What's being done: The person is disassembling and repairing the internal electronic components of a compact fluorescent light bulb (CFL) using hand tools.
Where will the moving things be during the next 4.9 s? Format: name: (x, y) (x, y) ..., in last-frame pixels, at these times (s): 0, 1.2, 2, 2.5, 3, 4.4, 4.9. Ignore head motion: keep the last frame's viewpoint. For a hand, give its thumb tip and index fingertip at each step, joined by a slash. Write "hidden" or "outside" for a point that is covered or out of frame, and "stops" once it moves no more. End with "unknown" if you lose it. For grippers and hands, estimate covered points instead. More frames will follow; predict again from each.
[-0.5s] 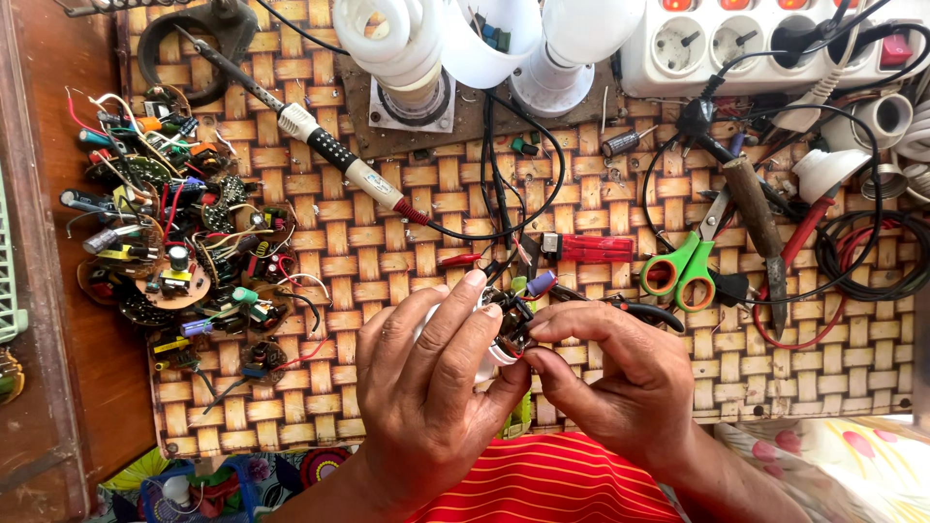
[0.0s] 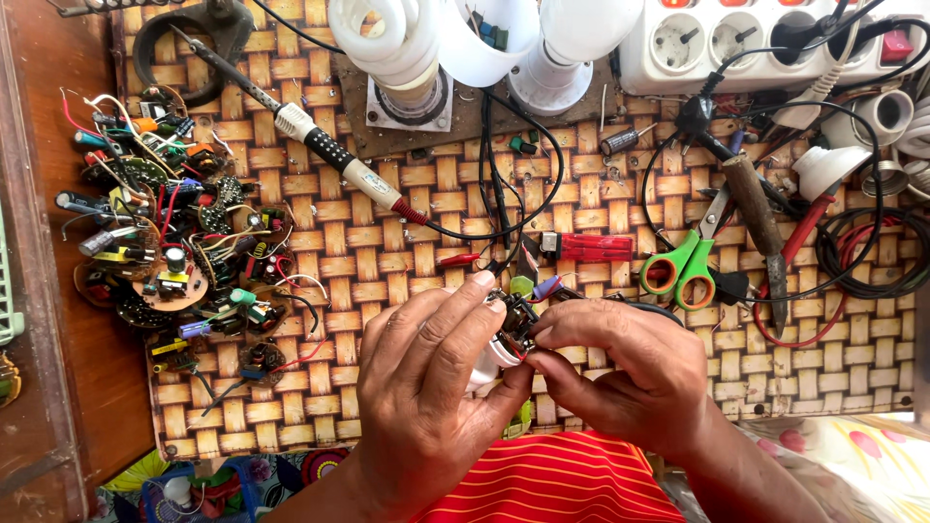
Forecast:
white spiral CFL bulb with exposed circuit board: (490, 331) (494, 336) (494, 322) (468, 294) (463, 284) (473, 304) (469, 306)
left hand: (531, 351)/(499, 312) (525, 351)/(500, 306) (532, 333)/(499, 304) (516, 325)/(494, 294) (484, 317)/(492, 290) (519, 316)/(479, 292) (521, 335)/(488, 312)
right hand: (533, 360)/(546, 340) (530, 364)/(542, 341) (536, 341)/(543, 331) (531, 314)/(538, 322) (518, 296)/(527, 310) (530, 351)/(524, 322) (522, 341)/(531, 325)

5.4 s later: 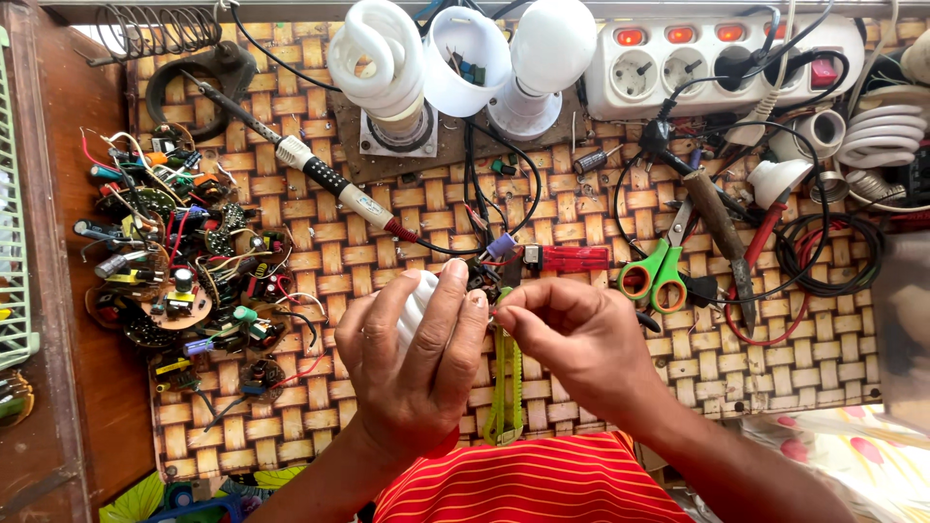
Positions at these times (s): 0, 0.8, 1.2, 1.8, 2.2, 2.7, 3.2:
white spiral CFL bulb with exposed circuit board: (448, 296) (439, 296) (454, 304) (460, 300) (461, 306) (462, 312) (467, 321)
left hand: (474, 326)/(478, 299) (464, 317)/(468, 293) (493, 308)/(470, 290) (498, 306)/(469, 286) (497, 309)/(464, 284) (497, 314)/(467, 293) (503, 332)/(473, 309)
right hand: (501, 315)/(497, 321) (502, 315)/(492, 314) (519, 336)/(506, 313) (502, 318)/(507, 317) (499, 321)/(505, 316) (501, 324)/(503, 310) (511, 323)/(509, 327)

